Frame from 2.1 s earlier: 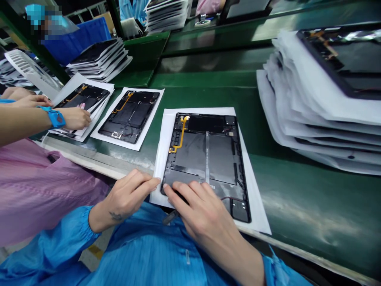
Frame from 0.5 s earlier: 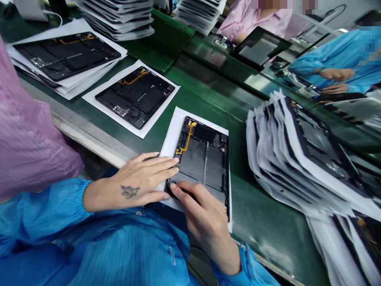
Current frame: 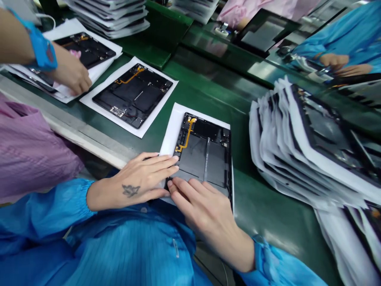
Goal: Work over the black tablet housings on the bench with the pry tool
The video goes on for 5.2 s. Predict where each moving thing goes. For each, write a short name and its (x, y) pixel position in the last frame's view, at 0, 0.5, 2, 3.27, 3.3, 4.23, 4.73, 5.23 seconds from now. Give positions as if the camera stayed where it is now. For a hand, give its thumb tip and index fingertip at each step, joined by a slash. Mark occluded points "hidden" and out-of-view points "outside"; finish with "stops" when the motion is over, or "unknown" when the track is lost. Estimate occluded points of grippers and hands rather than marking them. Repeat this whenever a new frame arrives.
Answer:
black pry tool: hidden hidden (231, 231) (218, 216) (218, 216) (225, 255) (259, 262) (273, 244)
black tablet housing on white sheet: (202, 157) (202, 157) (202, 157) (202, 157) (202, 157) (202, 157) (202, 157) (217, 164)
left hand: (169, 191)/(178, 171) (169, 190)/(179, 169) (168, 196)/(182, 188) (161, 189)/(174, 188) (161, 189)/(174, 188) (183, 197)/(189, 191) (167, 174)/(188, 174) (204, 147)/(196, 139)
right hand: (179, 192)/(172, 192) (176, 190)/(172, 194) (198, 206)/(195, 203) (190, 196)/(186, 196) (190, 196)/(185, 196) (199, 218)/(193, 210) (219, 219)/(214, 216) (233, 210)/(222, 206)

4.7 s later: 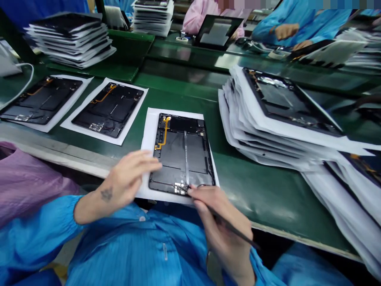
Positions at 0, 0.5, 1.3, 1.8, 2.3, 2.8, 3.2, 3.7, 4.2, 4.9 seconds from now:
black pry tool: (229, 226) (236, 206) hidden hidden hidden (302, 265) (187, 229) (178, 227) (162, 214) (160, 207)
black tablet housing on white sheet: (183, 153) (188, 150) (106, 108) (108, 103) stops
black tablet housing on white sheet: (286, 100) (286, 100) (281, 91) (283, 94) (279, 91) (179, 152) stops
left hand: (142, 170)/(161, 165) (168, 138)/(167, 134) (141, 100)/(145, 90) (253, 115)/(251, 124) (299, 53)/(270, 87) (168, 145)/(161, 136) (142, 172)/(150, 173) (145, 180)/(148, 180) (143, 185)/(154, 185) (147, 176)/(149, 179)
right hand: (196, 198)/(187, 196) (201, 186)/(192, 185) (311, 124)/(286, 122) (299, 122)/(288, 125) (310, 111)/(290, 119) (272, 257)/(229, 227) (165, 204)/(158, 198) (160, 199)/(151, 189) (167, 187)/(152, 184) (165, 182)/(153, 182)

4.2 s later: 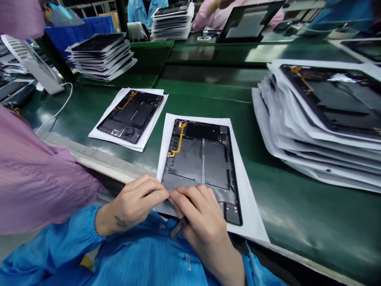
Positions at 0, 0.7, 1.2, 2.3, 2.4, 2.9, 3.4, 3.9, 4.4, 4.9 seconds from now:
black pry tool: (178, 229) (176, 221) (180, 231) (202, 219) (190, 202) hidden hidden hidden hidden hidden
left hand: (159, 195)/(170, 197) (163, 186)/(165, 189) (160, 187)/(162, 189) (154, 198)/(160, 191) (155, 198)/(161, 191) (168, 201)/(174, 170) (171, 201)/(175, 172) (169, 199)/(173, 173) (169, 200)/(175, 173) (167, 202)/(173, 172)
right hand: (184, 200)/(168, 195) (182, 194)/(169, 193) (181, 200)/(167, 191) (184, 236)/(176, 181) (188, 211)/(180, 177) (182, 198)/(163, 187) (181, 196)/(165, 192) (164, 198)/(170, 203) (165, 195)/(169, 201) (178, 196)/(167, 194)

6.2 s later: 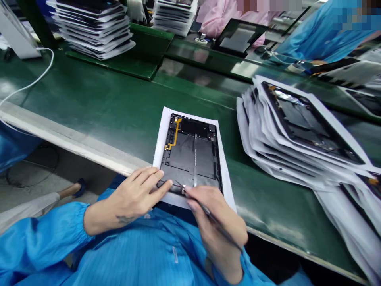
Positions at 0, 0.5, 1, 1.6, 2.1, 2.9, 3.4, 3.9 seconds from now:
black pry tool: (215, 221) (195, 193) (202, 193) (196, 194) (224, 228) (234, 224) (267, 241) (322, 270)
black tablet housing on white sheet: (192, 155) (192, 155) (192, 155) (192, 155) (192, 155) (192, 155) (188, 152) (111, 103)
left hand: (158, 191)/(169, 182) (159, 191)/(169, 181) (155, 185)/(162, 181) (153, 185)/(162, 183) (172, 190)/(176, 185) (154, 148)/(155, 126) (182, 137)/(176, 134) (113, 73)/(107, 66)
right hand: (187, 198)/(182, 192) (174, 182)/(168, 186) (178, 182)/(172, 185) (177, 184)/(171, 188) (195, 199)/(186, 196) (204, 198)/(198, 197) unknown

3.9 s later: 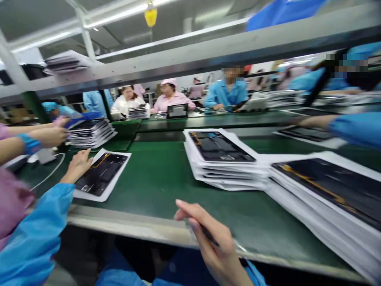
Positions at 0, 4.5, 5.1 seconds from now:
black pry tool: (205, 232) (11, 247) (43, 225)
left hand: (102, 157)/(100, 153) (48, 232)/(56, 227) (54, 199)/(58, 201)
right hand: (194, 216)/(180, 200) (22, 235)/(16, 238) (82, 188)/(76, 188)

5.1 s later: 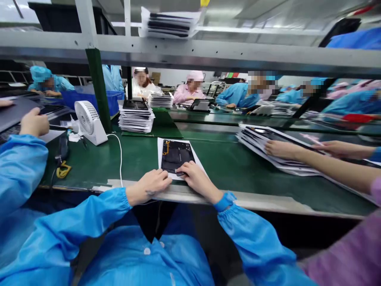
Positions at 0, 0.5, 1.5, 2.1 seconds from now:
black pry tool: (179, 209) (195, 192) hidden (152, 192)
left hand: (164, 184)/(166, 186) (159, 176)/(160, 179) (161, 174)/(160, 178) (128, 183)/(127, 189)
right hand: (184, 173)/(176, 173) (190, 183)/(188, 188) (177, 171)/(172, 174) (154, 183)/(146, 187)

